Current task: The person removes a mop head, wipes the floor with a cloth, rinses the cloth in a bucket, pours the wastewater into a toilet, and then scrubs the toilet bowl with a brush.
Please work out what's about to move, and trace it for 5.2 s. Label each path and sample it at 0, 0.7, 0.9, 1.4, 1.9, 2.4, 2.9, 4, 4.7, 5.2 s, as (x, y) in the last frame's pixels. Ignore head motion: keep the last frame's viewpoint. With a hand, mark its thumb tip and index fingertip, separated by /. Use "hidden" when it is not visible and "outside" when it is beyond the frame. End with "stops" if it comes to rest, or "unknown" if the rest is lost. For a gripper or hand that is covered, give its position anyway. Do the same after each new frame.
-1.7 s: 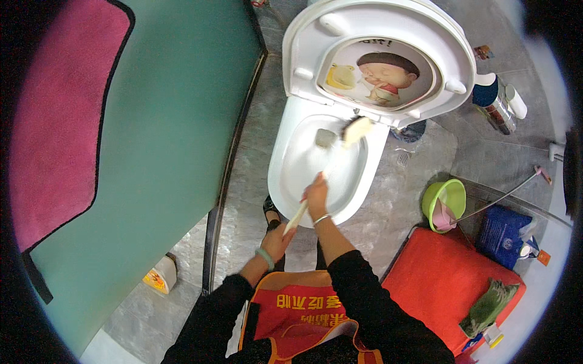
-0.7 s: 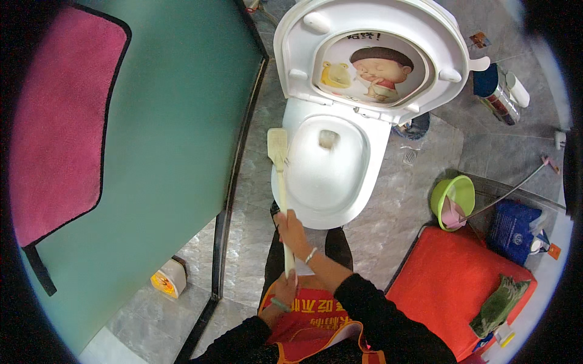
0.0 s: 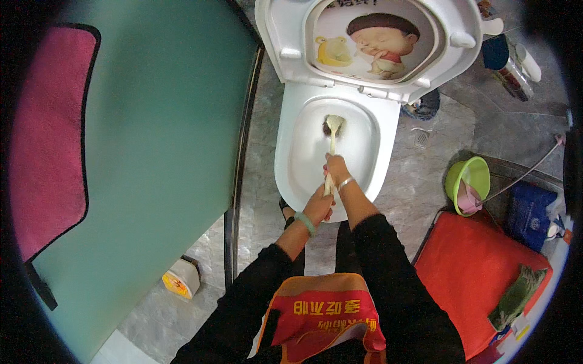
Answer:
cream long-handled toilet brush: (332, 152) (317, 174) (349, 167) (340, 166) (323, 180) (335, 205) (327, 169) (374, 225) (332, 159) (361, 158)
left hand: (332, 198)/(333, 193) (337, 251)/(323, 221) (339, 240)/(331, 206) (350, 208)/(352, 212) (327, 234)/(342, 247) (320, 245)/(324, 261) (335, 218)/(333, 225) (378, 288)/(381, 293) (339, 189)/(349, 195) (378, 211)/(395, 226)
right hand: (326, 154)/(323, 161) (315, 192)/(314, 197) (336, 181)/(332, 186) (337, 172)/(338, 180) (324, 193)/(326, 195) (331, 208)/(329, 212) (327, 178)/(324, 184) (377, 248)/(376, 252) (334, 157)/(334, 162) (367, 171)/(366, 172)

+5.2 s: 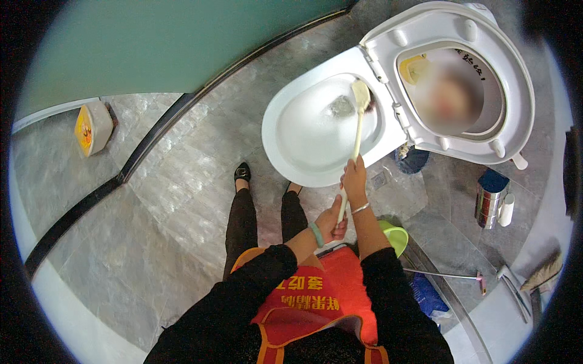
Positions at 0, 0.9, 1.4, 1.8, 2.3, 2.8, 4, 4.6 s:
cream long-handled toilet brush: (356, 148) (334, 134) (331, 157) (324, 167) (317, 159) (325, 147) (312, 183) (321, 138)
left hand: (334, 197)/(338, 220) (320, 154)/(321, 170) (298, 183)/(293, 208) (287, 195)/(278, 220) (290, 190)/(288, 213) (300, 201)/(307, 175) (301, 245)/(300, 251) (312, 215)/(308, 229)
right hand: (348, 161)/(346, 162) (326, 132)/(325, 138) (322, 160)/(319, 163) (308, 172)/(307, 175) (305, 161)/(304, 166) (326, 148)/(314, 151) (308, 192)/(304, 200) (311, 160)/(309, 169)

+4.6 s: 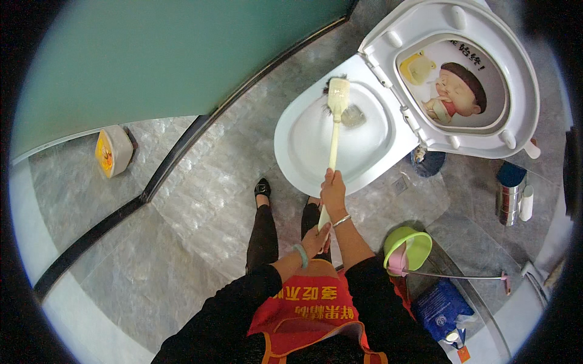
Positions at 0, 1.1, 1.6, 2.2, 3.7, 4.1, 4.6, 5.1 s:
cream long-handled toilet brush: (333, 150) (344, 146) (330, 215) (288, 203) (339, 143) (320, 179) (307, 196) (401, 289)
left hand: (328, 226)/(326, 241) (334, 186)/(333, 189) (329, 274)/(336, 285) (247, 259)/(244, 265) (322, 178)/(317, 183) (303, 235)/(297, 238) (297, 255)/(293, 255) (365, 347)/(371, 337)
right hand: (325, 172)/(324, 182) (344, 145)/(337, 149) (325, 220)/(320, 227) (272, 214)/(270, 219) (335, 143)/(329, 149) (314, 189)/(308, 192) (309, 207)/(305, 196) (368, 294)/(389, 281)

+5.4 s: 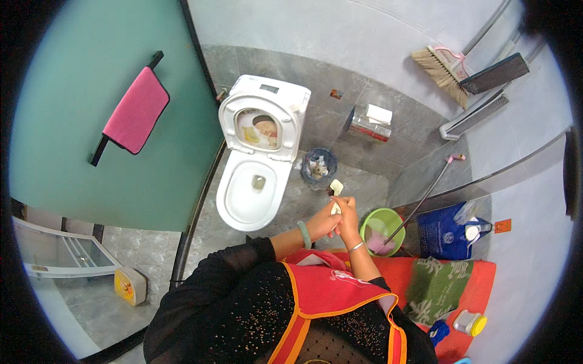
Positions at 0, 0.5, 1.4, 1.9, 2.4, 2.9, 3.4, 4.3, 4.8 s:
cream long-handled toilet brush: (336, 199) (355, 130) (331, 121) (326, 121) (326, 117) stops
left hand: (342, 216)/(345, 209) (350, 143)/(350, 124) (333, 119)/(333, 118) (331, 119)/(329, 118) (337, 105)/(331, 103) (304, 92)/(290, 90) (352, 128)/(346, 126) (446, 230)/(447, 223) (458, 212)/(455, 216)
right hand: (336, 209)/(335, 197) (357, 128)/(358, 123) (336, 111)/(339, 111) (334, 115)/(334, 116) (338, 119)/(337, 118) (289, 104)/(284, 95) (359, 123)/(351, 127) (470, 243)/(461, 222) (483, 252)/(477, 227)

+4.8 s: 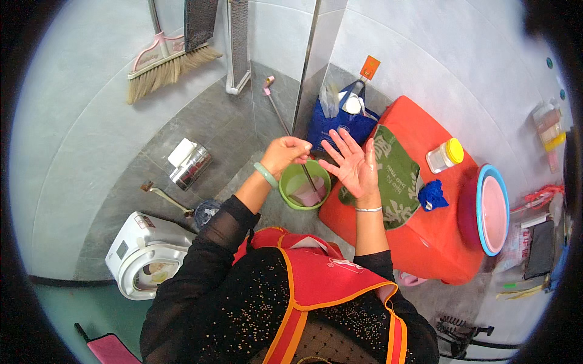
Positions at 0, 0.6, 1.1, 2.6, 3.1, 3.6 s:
small blue cloth: (433, 195) (433, 195) (433, 195) (433, 195) (433, 195) (446, 200)
left hand: (307, 145)/(310, 148) (301, 134)/(303, 129) (257, 152)/(255, 152) (262, 162)/(265, 140) (329, 179)/(341, 159) (417, 175)/(418, 186)
right hand: (372, 139)/(339, 131) (346, 124)/(315, 119) (259, 148)/(254, 151) (265, 147)/(254, 143) (416, 189)/(429, 190) (441, 188)/(435, 194)

